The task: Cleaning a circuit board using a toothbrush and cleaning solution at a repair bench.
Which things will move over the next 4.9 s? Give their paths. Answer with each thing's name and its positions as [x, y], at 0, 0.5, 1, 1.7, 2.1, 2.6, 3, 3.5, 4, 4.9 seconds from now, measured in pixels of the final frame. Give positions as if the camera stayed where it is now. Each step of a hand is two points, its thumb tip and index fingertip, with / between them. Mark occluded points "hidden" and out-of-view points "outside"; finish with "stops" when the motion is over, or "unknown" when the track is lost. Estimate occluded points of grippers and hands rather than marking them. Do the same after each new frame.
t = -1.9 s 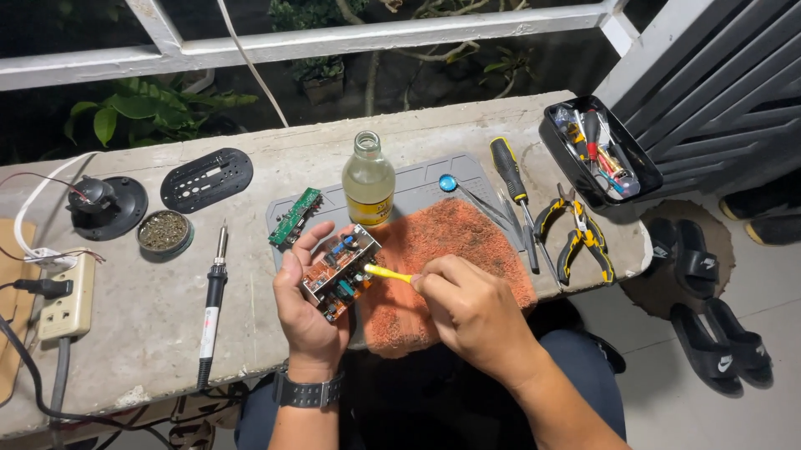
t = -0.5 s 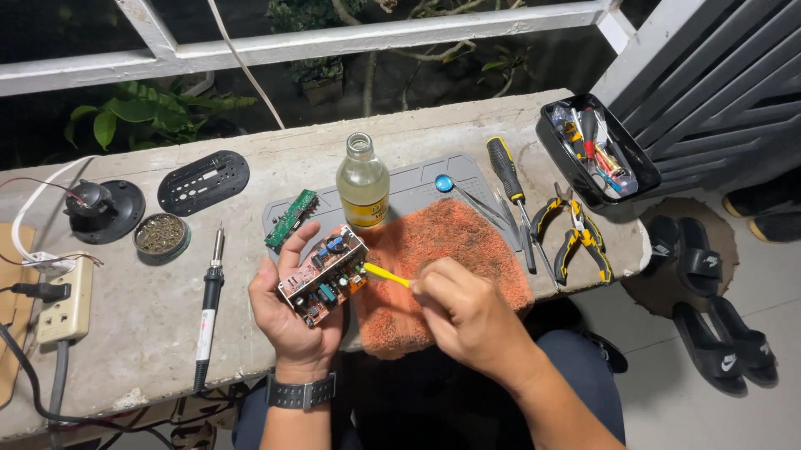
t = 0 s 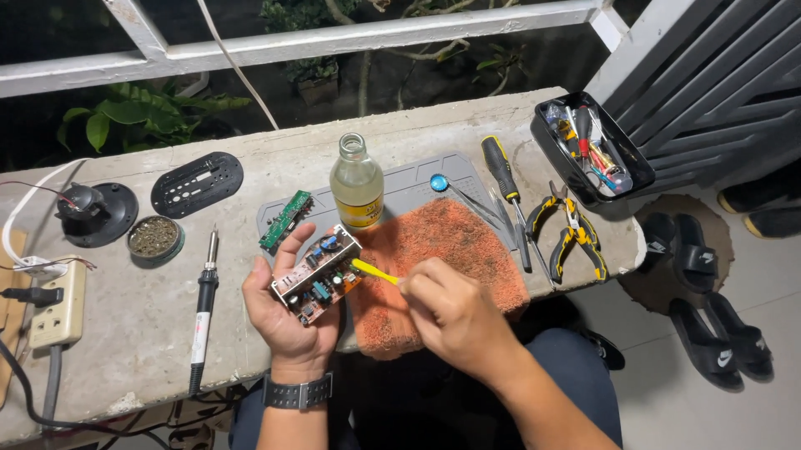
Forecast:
circuit board with metal heatsink: [318, 275] [319, 277] [325, 278] [332, 278] [337, 275] [345, 280] [346, 283] [341, 282] [322, 278] [329, 278]
yellow toothbrush: [379, 274] [381, 272] [384, 273] [393, 270] [391, 262] [398, 272] [399, 264] [397, 263] [392, 272] [369, 283]
left hand: [259, 259]/[311, 226] [258, 260]/[318, 225] [266, 255]/[329, 227] [276, 251]/[332, 231] [278, 253]/[333, 232] [306, 250]/[346, 232] [299, 251]/[342, 232] [285, 250]/[338, 230] [266, 262]/[317, 227] [288, 284]/[317, 234]
right hand: [408, 295]/[416, 301] [414, 290]/[409, 290] [418, 288]/[414, 290] [424, 281]/[423, 285] [421, 275]/[414, 278] [424, 278]/[425, 283] [431, 269]/[425, 277] [431, 267]/[422, 275] [425, 286]/[413, 275] [390, 307]/[384, 302]

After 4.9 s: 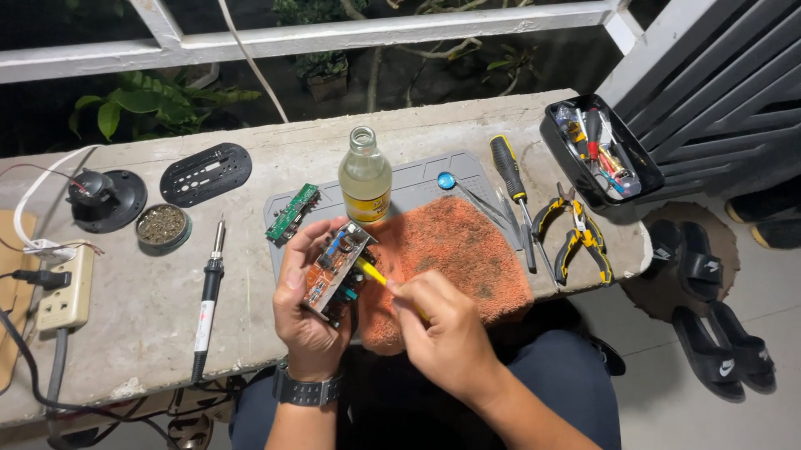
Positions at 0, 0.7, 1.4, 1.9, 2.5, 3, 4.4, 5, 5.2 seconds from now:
yellow toothbrush: [377, 276] [374, 274] [381, 275] [382, 278] [388, 272] [368, 281] [372, 287] stops
left hand: [297, 273]/[327, 226] [298, 271]/[323, 226] [301, 268]/[330, 223] [299, 276]/[327, 227] [317, 276]/[335, 228] [282, 278]/[301, 228] [287, 265]/[321, 227] [283, 265]/[314, 228] [283, 267]/[315, 230]
right hand: [397, 302]/[391, 296] [402, 300]/[391, 292] [401, 293]/[395, 282] [398, 299]/[397, 294] [408, 296]/[399, 294] [388, 310]/[385, 308] [406, 304]/[399, 302] stops

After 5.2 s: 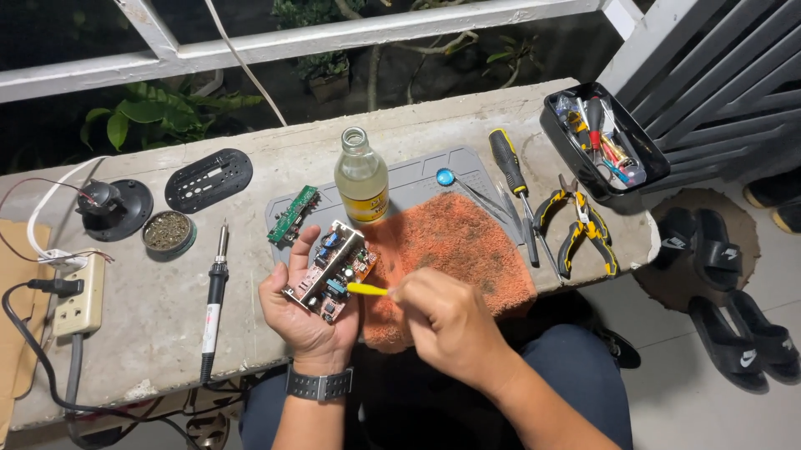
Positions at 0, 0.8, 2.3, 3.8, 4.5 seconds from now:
circuit board with metal heatsink: [330, 271] [331, 270] [330, 268] [324, 271] [403, 275]
yellow toothbrush: [370, 290] [377, 284] [365, 295] [372, 279] [464, 229]
left hand: [282, 268]/[314, 230] [285, 268]/[315, 231] [281, 266]/[314, 233] [274, 271]/[307, 236] [364, 297]/[393, 225]
right hand: [410, 302]/[399, 304] [426, 300]/[405, 302] [404, 302]/[389, 303] [411, 283]/[394, 294] [437, 256]/[438, 253]

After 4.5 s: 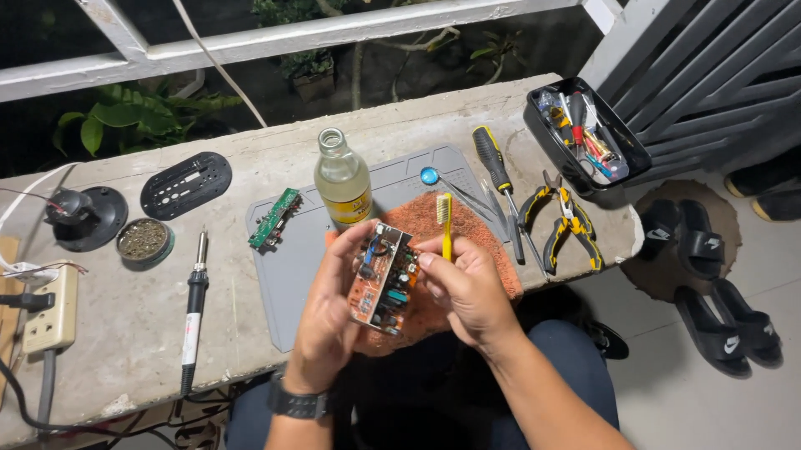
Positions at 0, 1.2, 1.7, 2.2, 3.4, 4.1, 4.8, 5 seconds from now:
circuit board with metal heatsink: [386, 279] [376, 278] [376, 280] [379, 278] [377, 280] [354, 265] [315, 253] [317, 256]
yellow toothbrush: [447, 229] [422, 271] [416, 269] [404, 273] [412, 276] [428, 273] [451, 246] [460, 246]
stained orange towel: [428, 269] [428, 269] [428, 269] [428, 269] [428, 269] [428, 269] [417, 284] [418, 279]
left hand: [341, 305]/[373, 228] [369, 320]/[361, 236] [374, 319]/[363, 237] [380, 322]/[365, 235] [388, 324]/[363, 238] [381, 304]/[325, 225] [253, 250]/[323, 232] [256, 250]/[322, 236]
right hand: [421, 257]/[421, 254] [452, 277]/[428, 263] [448, 278]/[427, 263] [422, 282]/[417, 267] [434, 282]/[423, 272] [416, 282]/[404, 279] [445, 261]/[438, 250] [449, 256]/[446, 250]

